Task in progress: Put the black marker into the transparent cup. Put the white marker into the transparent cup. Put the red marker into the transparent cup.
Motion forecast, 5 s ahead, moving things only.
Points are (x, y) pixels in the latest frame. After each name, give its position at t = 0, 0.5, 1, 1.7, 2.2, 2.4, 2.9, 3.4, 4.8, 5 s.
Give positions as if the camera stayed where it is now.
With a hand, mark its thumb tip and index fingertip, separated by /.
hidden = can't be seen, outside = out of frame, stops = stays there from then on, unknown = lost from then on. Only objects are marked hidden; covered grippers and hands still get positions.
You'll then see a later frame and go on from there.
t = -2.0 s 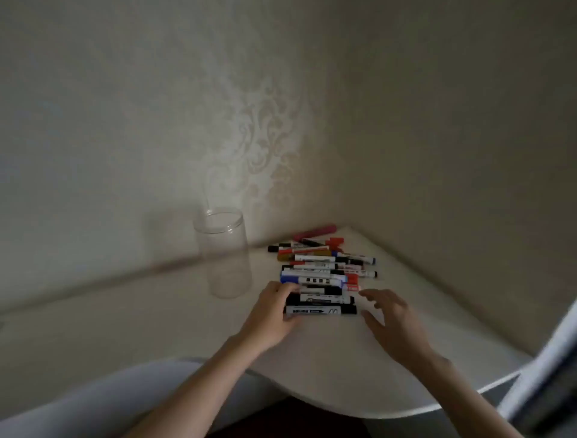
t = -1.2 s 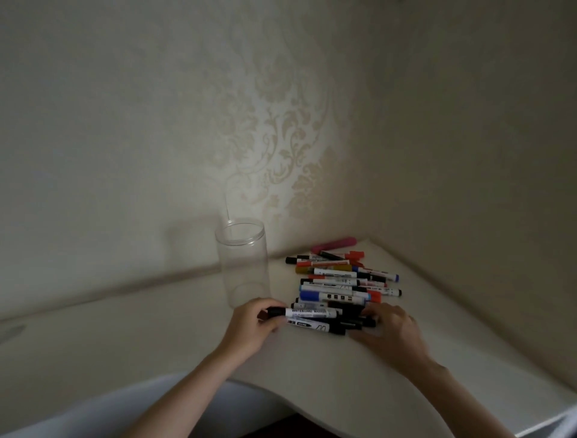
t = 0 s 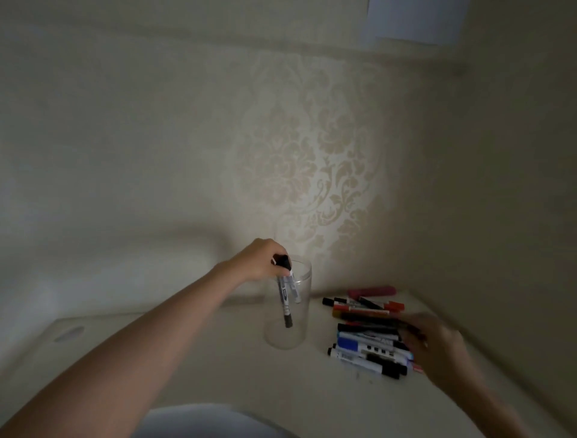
pair of white markers with black caps: (287, 288) (285, 318) stops
all-black marker: (374, 321) (302, 257) (280, 311) (280, 311) (280, 311) (280, 311) hidden hidden hidden hidden
white marker with black cap: (362, 363) (362, 363) (362, 363) (354, 358) (292, 238) (267, 255) (282, 302) (282, 302) hidden hidden
pair of blue-capped and black-capped markers: (371, 353) (371, 353) (371, 353) (373, 358) (355, 364) (351, 362) (372, 301) (301, 257) (299, 299) (299, 299)
pair of white and red markers: hidden hidden hidden hidden hidden hidden (378, 360) (378, 360) (371, 368) (355, 365)
pair of black-capped and red-capped markers: hidden hidden hidden hidden hidden hidden (369, 340) (369, 340) (376, 350) (363, 352)
left hand: (285, 272)/(286, 268) (276, 281)/(276, 269) (303, 288)/(308, 281) (344, 350)/(347, 344) (280, 226)/(282, 211) (263, 237)/(265, 222) (273, 261)/(277, 254) (266, 295)/(270, 291) (354, 368)/(357, 353) (339, 363)/(346, 350)
right hand: (408, 336)/(394, 320) (308, 245)/(305, 236) (362, 276)/(354, 272) (388, 369)/(390, 358) (365, 376)/(371, 361) (365, 378)/(365, 361) (386, 314)/(385, 308) (297, 255)/(309, 243) (390, 349)/(397, 343) (380, 353)/(381, 344)

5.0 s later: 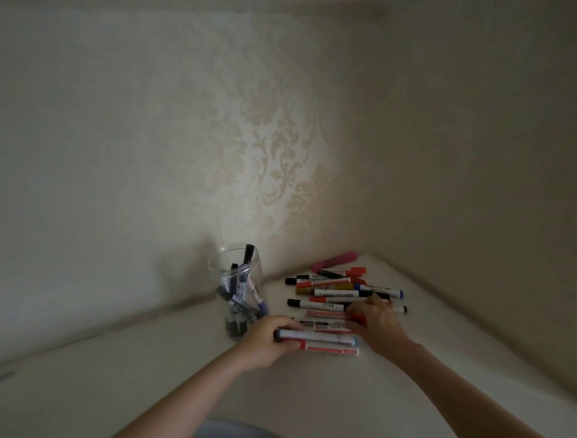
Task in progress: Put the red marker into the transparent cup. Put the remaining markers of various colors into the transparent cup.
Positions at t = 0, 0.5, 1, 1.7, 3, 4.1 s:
pair of white and red markers: (316, 341) (273, 264) (208, 251) (244, 301) stops
pair of black-capped and red-capped markers: (325, 325) (330, 333) (338, 332) (285, 238) (248, 283) (248, 283)
white marker with black cap: (320, 306) (320, 306) (320, 306) (320, 306) (320, 306) (335, 334)
left hand: (301, 342)/(307, 327) (245, 256)/(256, 245) (196, 238)/(201, 233) (220, 236)/(223, 235) (315, 321)/(317, 292) (312, 339)/(316, 327)
right hand: (342, 322)/(344, 313) (340, 346)/(345, 334) (345, 341)/(342, 320) (293, 230)/(290, 222) (353, 321)/(350, 306) (392, 305)/(392, 301)

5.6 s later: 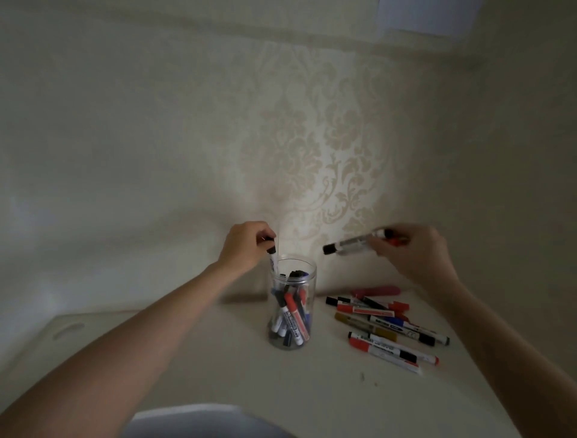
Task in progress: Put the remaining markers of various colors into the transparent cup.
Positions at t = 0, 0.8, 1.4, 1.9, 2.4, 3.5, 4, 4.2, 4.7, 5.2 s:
bunch of white markers with black and red caps: (362, 243) (290, 269) (293, 284) (293, 284) hidden hidden hidden hidden hidden hidden
red-capped marker with red label: (384, 356) (384, 356) (384, 356) (370, 354) (320, 264) (270, 301) hidden hidden hidden hidden
black-capped marker bunched with a red one: (389, 348) (389, 348) (389, 348) (387, 346) (383, 348) (297, 264) hidden hidden hidden hidden
gold marker: (366, 327) (366, 327) (366, 327) (366, 327) (366, 327) (366, 327) (366, 327) (366, 327) (368, 329) (376, 339)
white marker with blue ends: (415, 329) (415, 329) (415, 329) (415, 329) (415, 329) (415, 329) (415, 329) (415, 329) (412, 330) (388, 308)
left hand: (268, 242)/(273, 240) (273, 257)/(276, 254) (358, 338)/(363, 324) (359, 350)/(360, 343) (309, 246)/(302, 229) (274, 282)/(274, 265) (315, 267)/(314, 254) (374, 303)/(377, 287) (351, 324)/(356, 315) (361, 334)/(362, 327)
right hand: (368, 237)/(371, 237) (281, 263)/(294, 254) (409, 348)/(407, 341) (398, 363)/(397, 352) (398, 365)/(396, 359) (299, 252)/(300, 251) (371, 288)/(367, 278) (417, 331)/(416, 317) (416, 344)/(416, 330) (433, 351)/(428, 344)

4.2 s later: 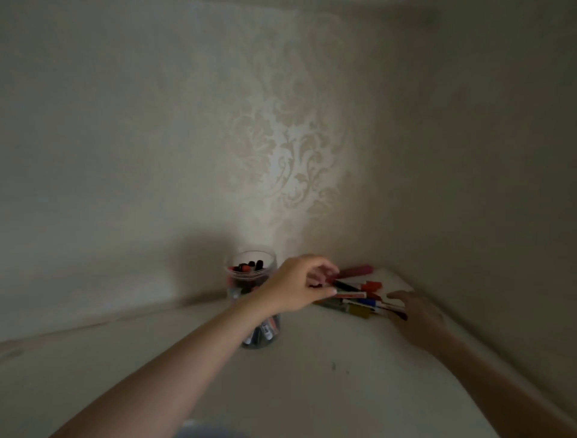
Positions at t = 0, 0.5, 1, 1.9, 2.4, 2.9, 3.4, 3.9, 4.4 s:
gold marker: (343, 307) (339, 315) (342, 327) (207, 259) (203, 283) (203, 283) (203, 283) hidden hidden
white marker with black ends: hidden (376, 317) (385, 319) (263, 248) (249, 251) (244, 243) (233, 258) (247, 261) (251, 265)
white marker with blue ends: (380, 305) (383, 310) (354, 291) (278, 244) (264, 243) (254, 243) (260, 250) (265, 262) (265, 262)
white marker with red cap: (345, 295) (345, 295) (345, 295) (345, 295) (345, 295) (345, 295) (326, 355) (302, 428) (334, 368)
left hand: (335, 290)/(339, 273) (322, 311)/(327, 301) (329, 322)/(329, 315) (225, 239)/(223, 228) (242, 251)/(238, 256) (254, 236)/(258, 218) (241, 246)/(245, 230) (255, 252)/(265, 240) (252, 247)/(264, 241)
right hand: (388, 310)/(386, 295) (388, 324)/(388, 309) (403, 330)/(399, 323) (279, 230)/(288, 229) (261, 219)/(265, 214) (249, 219)/(245, 211) (257, 237)/(261, 228) outside (327, 374)/(318, 340)

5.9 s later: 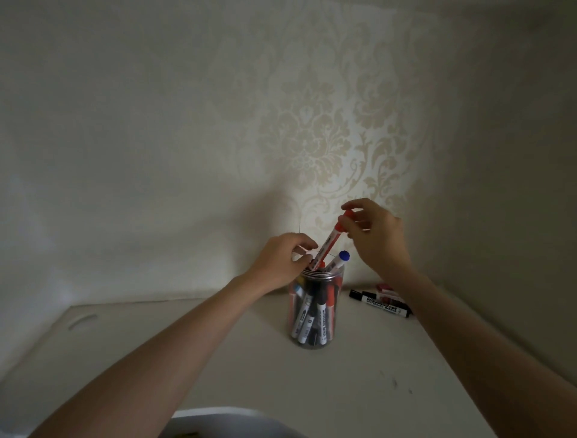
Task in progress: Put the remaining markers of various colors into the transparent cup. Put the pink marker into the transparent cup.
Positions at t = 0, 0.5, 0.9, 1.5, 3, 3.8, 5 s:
white marker with blue ends: (336, 265) (332, 259) (329, 254) (325, 252) (337, 240) (380, 257) hidden
white marker with red cap: (331, 241) (312, 305) (312, 305) (312, 305) (312, 305) hidden hidden
left hand: (308, 255)/(314, 246) (298, 247)/(305, 249) (312, 263)/(316, 266) (311, 260)/(305, 266) (322, 292)/(300, 239) (338, 319)/(314, 260) (378, 370)/(373, 295)
right hand: (342, 215)/(343, 208) (315, 247)/(315, 246) (331, 242)/(334, 232) (324, 228)/(332, 226) (341, 215)/(352, 217) (397, 261)/(411, 248) (384, 352)/(375, 334)

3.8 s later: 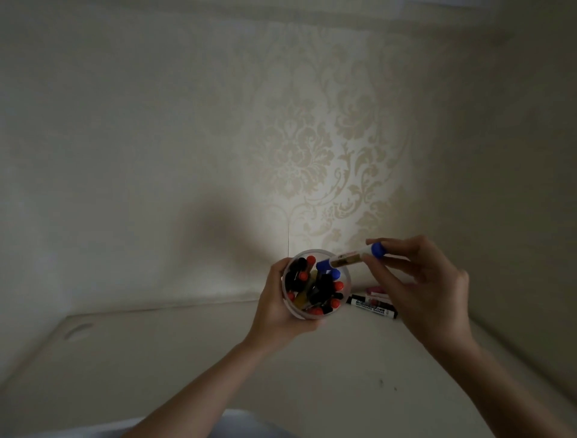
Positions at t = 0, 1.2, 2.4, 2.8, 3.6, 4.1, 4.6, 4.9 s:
white marker with blue ends: (350, 257) hidden (394, 385) (394, 385) (394, 385) (394, 385) (394, 385) (425, 334)
left hand: (322, 319)/(299, 264) (359, 366)/(353, 295) (361, 367)/(352, 293) (357, 360)/(345, 297) (354, 359)/(346, 288) (371, 351)/(349, 282) (359, 350)/(346, 283) (348, 344)/(339, 280)
right hand: (367, 260)/(380, 248) (360, 347)/(352, 330) (341, 331)/(341, 325) (331, 320)/(336, 323) (363, 290)/(369, 285) (364, 284)/(367, 282) (385, 373)/(396, 357) (430, 345)/(426, 337)

